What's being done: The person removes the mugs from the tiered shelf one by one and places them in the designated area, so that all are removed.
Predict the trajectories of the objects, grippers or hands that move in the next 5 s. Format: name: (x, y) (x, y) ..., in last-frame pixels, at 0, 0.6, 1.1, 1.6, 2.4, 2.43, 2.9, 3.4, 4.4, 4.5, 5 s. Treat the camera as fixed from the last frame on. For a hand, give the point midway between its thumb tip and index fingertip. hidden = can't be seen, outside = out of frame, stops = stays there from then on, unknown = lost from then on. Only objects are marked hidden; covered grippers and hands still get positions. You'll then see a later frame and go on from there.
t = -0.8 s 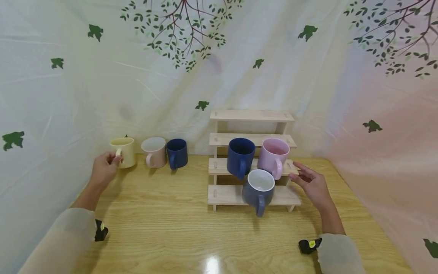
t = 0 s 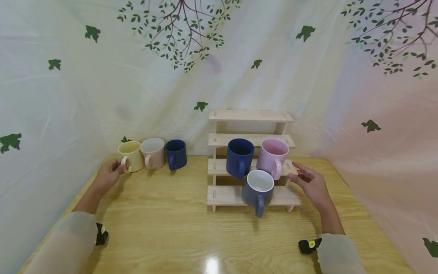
left hand: (126, 166) (126, 166) (121, 157) (139, 149) (185, 153) (187, 154) (209, 162) (227, 169) (245, 170) stops

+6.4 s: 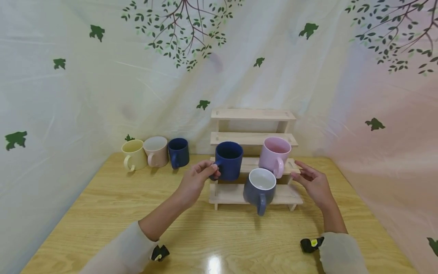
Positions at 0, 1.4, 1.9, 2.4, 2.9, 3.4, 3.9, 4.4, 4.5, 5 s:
navy blue mug: (229, 161) (182, 169) (175, 172) stops
left hand: (218, 167) (171, 175) (167, 176) (165, 178) (169, 184) (168, 184) (168, 185) (168, 185) (168, 184) (167, 161)

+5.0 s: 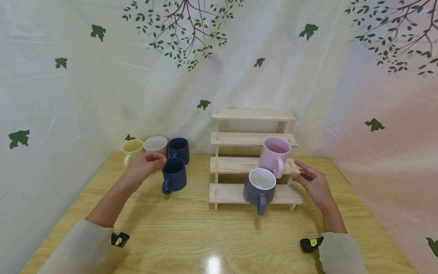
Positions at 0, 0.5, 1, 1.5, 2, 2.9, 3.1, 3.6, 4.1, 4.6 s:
left hand: (167, 161) (197, 153) (227, 158) (253, 160) (274, 163) (283, 166) (285, 167) (287, 166) (287, 166) (284, 161)

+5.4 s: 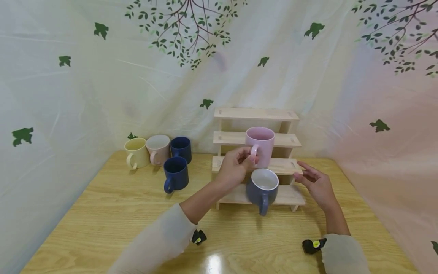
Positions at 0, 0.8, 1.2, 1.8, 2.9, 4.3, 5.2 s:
pink mug: (259, 148) (207, 142) (183, 144) (156, 153) (150, 174) stops
left hand: (258, 157) (200, 153) (176, 155) (148, 165) (142, 182) (140, 189) (137, 180)

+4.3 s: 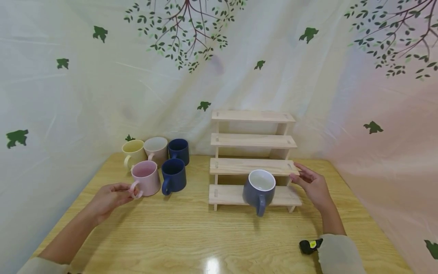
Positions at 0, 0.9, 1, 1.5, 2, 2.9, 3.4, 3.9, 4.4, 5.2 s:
left hand: (137, 191) (135, 182) (135, 175) (164, 174) (195, 180) (246, 205) (259, 211) (264, 211) (261, 204) (254, 204)

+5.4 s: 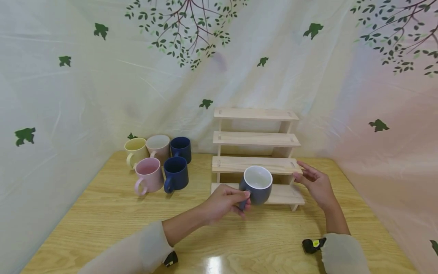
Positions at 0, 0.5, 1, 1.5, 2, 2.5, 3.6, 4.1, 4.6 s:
gray mug with white interior: (256, 185) (236, 174) (205, 161) (177, 150) (148, 143) (129, 149) (114, 168) (118, 175) (121, 178)
left hand: (252, 199) (228, 189) (200, 176) (173, 164) (145, 156) (125, 161) (108, 181) (112, 184) (116, 185)

